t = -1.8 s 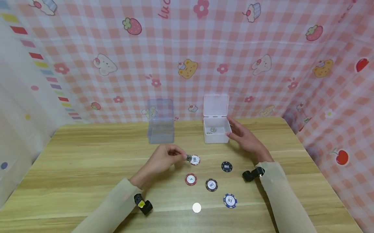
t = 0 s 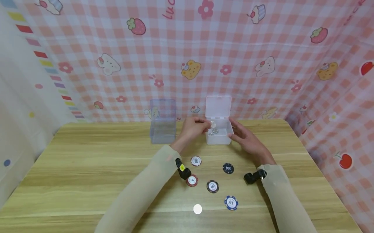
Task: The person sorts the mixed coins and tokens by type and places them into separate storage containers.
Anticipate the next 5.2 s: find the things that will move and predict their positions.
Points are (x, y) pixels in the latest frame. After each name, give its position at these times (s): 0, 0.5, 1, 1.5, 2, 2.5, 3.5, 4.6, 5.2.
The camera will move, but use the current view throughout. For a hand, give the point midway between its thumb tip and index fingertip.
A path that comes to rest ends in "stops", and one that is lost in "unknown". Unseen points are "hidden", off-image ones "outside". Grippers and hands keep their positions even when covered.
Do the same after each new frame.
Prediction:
left hand: (208, 124) (208, 122) (207, 121) (205, 126) (200, 131) (197, 150) (197, 195) (195, 207) (195, 205)

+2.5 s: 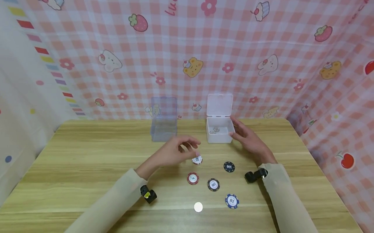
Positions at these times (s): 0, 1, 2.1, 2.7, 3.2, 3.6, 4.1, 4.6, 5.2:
silver coin: (198, 207) (198, 207) (198, 209) (198, 210) (202, 203) (205, 185) (205, 163) (208, 151) (211, 134)
left hand: (198, 149) (198, 193) (196, 205) (196, 203) (199, 196) (201, 180) (201, 161) (203, 149) (206, 134)

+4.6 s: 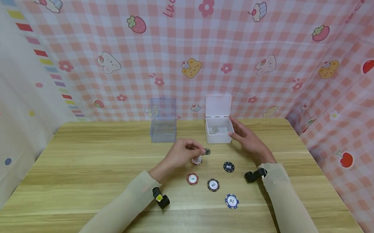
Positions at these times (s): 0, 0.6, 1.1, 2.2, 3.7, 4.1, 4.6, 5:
silver coin: (207, 151) (210, 135) (212, 125) (223, 130) stops
left hand: (203, 150) (206, 134) (206, 125) (205, 118) (179, 119) (165, 118) (154, 119) (154, 125)

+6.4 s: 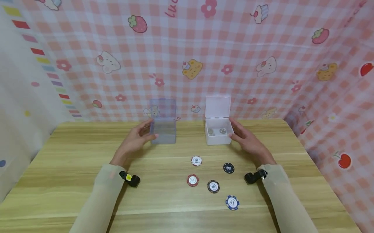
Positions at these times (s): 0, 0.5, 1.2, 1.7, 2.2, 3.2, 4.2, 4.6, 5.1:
right hand: (227, 125) (227, 125) (232, 126) (236, 136) (234, 148) (225, 166) stops

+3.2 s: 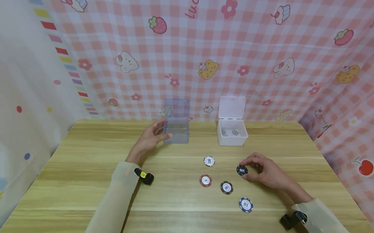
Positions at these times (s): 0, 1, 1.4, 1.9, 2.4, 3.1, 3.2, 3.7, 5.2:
black 100 poker chip: (242, 170) (242, 172) (243, 173) (242, 172) (243, 174) (239, 162) (238, 160) (232, 153) (203, 128)
right hand: (239, 168) (239, 170) (239, 170) (239, 171) (239, 172) (236, 161) (235, 158) (228, 152) (201, 128)

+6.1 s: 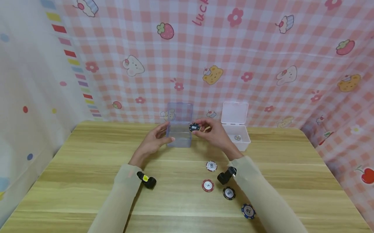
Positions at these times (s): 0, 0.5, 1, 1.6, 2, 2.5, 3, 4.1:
black 100 poker chip: (195, 127) (188, 128) (185, 140) stops
right hand: (192, 127) (186, 128) (185, 129) (191, 129) (196, 135) (199, 144) (205, 154) (210, 165)

